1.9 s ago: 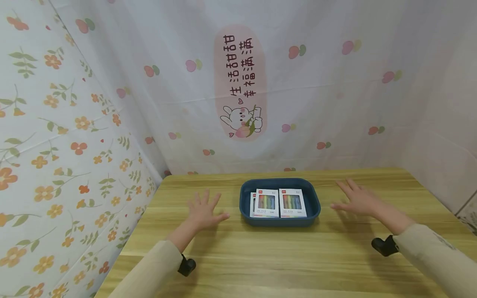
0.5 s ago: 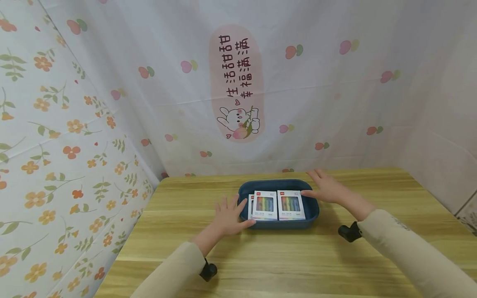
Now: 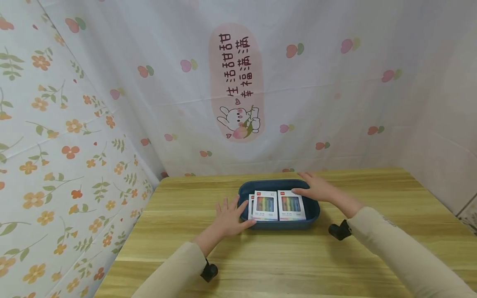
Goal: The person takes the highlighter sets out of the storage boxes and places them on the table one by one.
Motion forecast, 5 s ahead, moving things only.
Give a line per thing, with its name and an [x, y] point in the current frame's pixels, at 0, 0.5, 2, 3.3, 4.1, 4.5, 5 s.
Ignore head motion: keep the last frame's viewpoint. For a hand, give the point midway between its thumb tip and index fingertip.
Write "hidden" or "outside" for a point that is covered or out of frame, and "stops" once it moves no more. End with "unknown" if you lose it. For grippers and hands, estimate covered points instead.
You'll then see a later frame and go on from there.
right hand: [298, 183] [290, 187] [293, 200] [287, 200] [290, 197] [295, 194] [297, 194]

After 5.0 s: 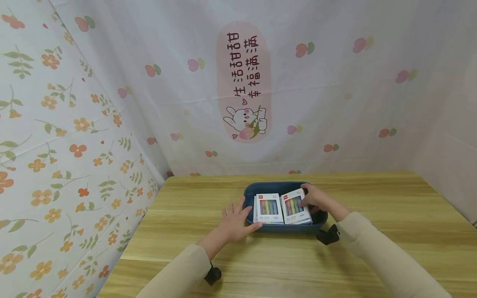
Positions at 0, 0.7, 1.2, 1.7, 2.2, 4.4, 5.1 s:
white highlighter box: [296, 206] [298, 203] [301, 196] [304, 200] [308, 211] hidden [324, 269]
right hand: [304, 197] [307, 191] [312, 183] [315, 185] [320, 195] unknown

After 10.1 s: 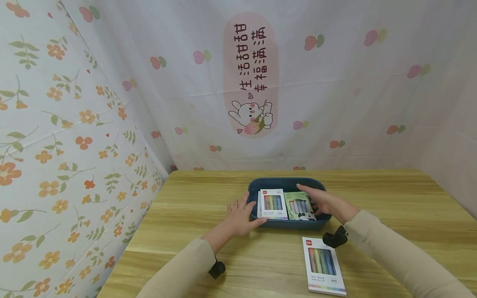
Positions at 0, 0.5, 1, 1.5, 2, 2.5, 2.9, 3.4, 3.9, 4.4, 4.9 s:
right hand: [306, 189] [305, 190] [302, 191] [301, 191] [301, 191] [304, 191] [305, 195] [304, 197] [303, 200] [304, 199] [306, 192]

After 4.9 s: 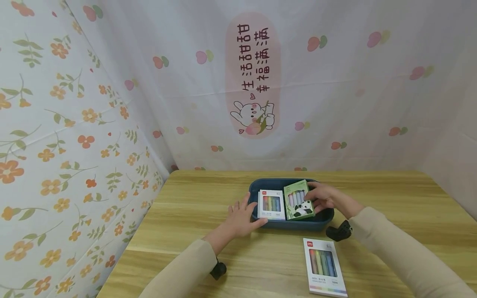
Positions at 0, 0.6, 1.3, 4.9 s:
green panda highlighter box: [298, 199] [304, 192] [323, 183] hidden
right hand: [308, 193] [314, 182] [336, 172] unknown

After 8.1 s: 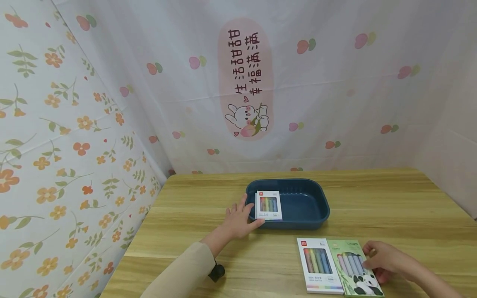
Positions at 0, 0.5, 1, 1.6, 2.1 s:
right hand: [366, 263] [365, 262] [364, 251] [353, 202] [326, 190]

